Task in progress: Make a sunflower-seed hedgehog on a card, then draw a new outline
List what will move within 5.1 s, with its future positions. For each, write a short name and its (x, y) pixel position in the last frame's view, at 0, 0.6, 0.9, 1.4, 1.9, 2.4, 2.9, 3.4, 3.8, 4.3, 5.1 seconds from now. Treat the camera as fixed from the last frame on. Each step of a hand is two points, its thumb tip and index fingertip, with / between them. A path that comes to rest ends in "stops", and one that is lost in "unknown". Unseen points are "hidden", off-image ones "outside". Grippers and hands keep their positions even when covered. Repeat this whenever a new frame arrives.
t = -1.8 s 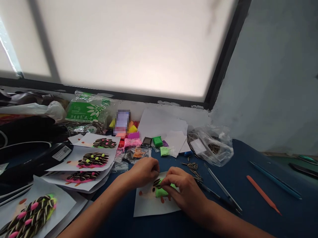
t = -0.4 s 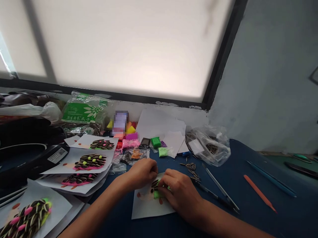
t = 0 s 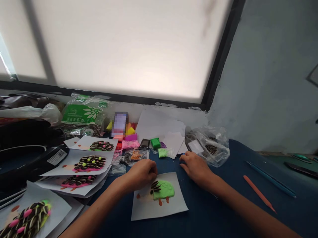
striped sunflower seed: hidden (166, 175) (158, 191) (156, 191) (156, 192) (156, 193) (156, 194) (156, 194) (156, 194) (156, 194) hidden
striped sunflower seed: hidden hidden hidden hidden hidden hidden hidden (185, 164) (176, 167) (171, 165) (158, 194)
right hand: (182, 163)/(179, 163) (170, 174)/(167, 176) (161, 191)/(159, 195) (161, 191)/(159, 197) (161, 192)/(160, 200) (163, 187)/(163, 193) (191, 166)/(190, 168) (190, 165)/(189, 168) (179, 166)/(175, 167) (175, 166)/(173, 169) (161, 195)/(159, 201)

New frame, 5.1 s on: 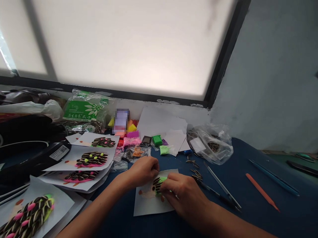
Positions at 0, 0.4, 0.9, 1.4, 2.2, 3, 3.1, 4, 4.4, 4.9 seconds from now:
striped sunflower seed: hidden hidden hidden hidden (167, 182) (160, 184) (160, 184) hidden hidden hidden
striped sunflower seed: hidden hidden hidden hidden hidden hidden hidden hidden (181, 151) (175, 161)
left hand: (153, 172)/(157, 175) (153, 172)/(157, 175) (154, 172)/(157, 175) (153, 173)/(156, 175) (159, 178)/(156, 178) (158, 180)/(157, 181) (158, 181)/(157, 181) (154, 172)/(158, 171) stops
right hand: (164, 191)/(162, 198) (165, 193)/(165, 200) (166, 192)/(165, 195) (187, 161)/(184, 164) (169, 182)/(167, 185) (163, 183)/(163, 187) (163, 183)/(163, 187) (192, 160)/(188, 162) (187, 157)/(182, 159) (175, 157)/(174, 161)

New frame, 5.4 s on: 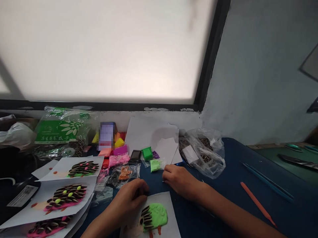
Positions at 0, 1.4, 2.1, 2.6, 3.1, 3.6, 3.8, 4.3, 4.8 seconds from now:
striped sunflower seed: (163, 181) (150, 201) (149, 202) (149, 203) (149, 203) (151, 201) stops
right hand: (166, 180)/(164, 182) (156, 201)/(150, 205) (153, 202)/(148, 205) (153, 202)/(149, 208) (155, 204)/(150, 208) (164, 185)/(163, 191) (180, 169)/(180, 173) (183, 168)/(182, 171) (160, 196)/(154, 199)

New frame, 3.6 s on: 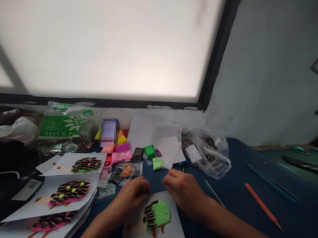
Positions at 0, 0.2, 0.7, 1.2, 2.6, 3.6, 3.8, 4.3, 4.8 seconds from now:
striped sunflower seed: hidden hidden hidden (161, 196) (154, 201) stops
left hand: (143, 196)/(150, 198) (144, 195)/(149, 199) (146, 190)/(150, 196) (145, 193)/(150, 193) (147, 194)/(150, 199) (147, 193)/(151, 200) (147, 194)/(151, 200) (148, 193)/(151, 200) (145, 194)/(152, 196)
right hand: (167, 184)/(166, 189) (184, 168)/(183, 172) (186, 167)/(185, 171) (164, 195)/(157, 198) (161, 200)/(160, 207) (168, 207)/(167, 211) (167, 207)/(167, 209) (170, 195)/(169, 199) (178, 178)/(173, 182)

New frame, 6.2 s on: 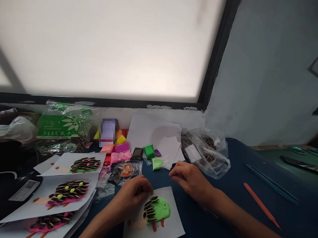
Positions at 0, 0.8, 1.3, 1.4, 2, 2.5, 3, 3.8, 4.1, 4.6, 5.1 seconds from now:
striped sunflower seed: (170, 175) (156, 203) (155, 202) (155, 202) (154, 203) (155, 204) (155, 204) hidden hidden hidden hidden
striped sunflower seed: hidden hidden hidden hidden hidden hidden hidden (170, 179) (170, 177) (159, 199) (157, 202)
right hand: (173, 176)/(169, 180) (163, 202)/(160, 209) (161, 201)/(158, 208) (160, 201)/(158, 209) (159, 202)/(159, 207) (175, 187)/(173, 192) (185, 181)/(180, 182) (172, 179)/(171, 179) (173, 178)/(170, 178) (165, 198)/(160, 203) (163, 202)/(157, 207)

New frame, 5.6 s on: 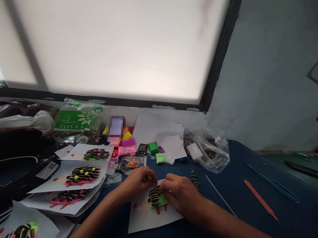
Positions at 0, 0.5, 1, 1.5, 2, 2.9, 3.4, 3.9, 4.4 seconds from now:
striped sunflower seed: hidden hidden hidden hidden (176, 171) (165, 185) (163, 187) stops
right hand: (164, 190)/(163, 198) (165, 192)/(165, 199) (190, 168)/(190, 170) (182, 168)/(180, 170) (180, 172)/(177, 174) (171, 184)/(164, 186) (168, 185)/(162, 188) (167, 186)/(164, 192) (187, 170)/(184, 175)

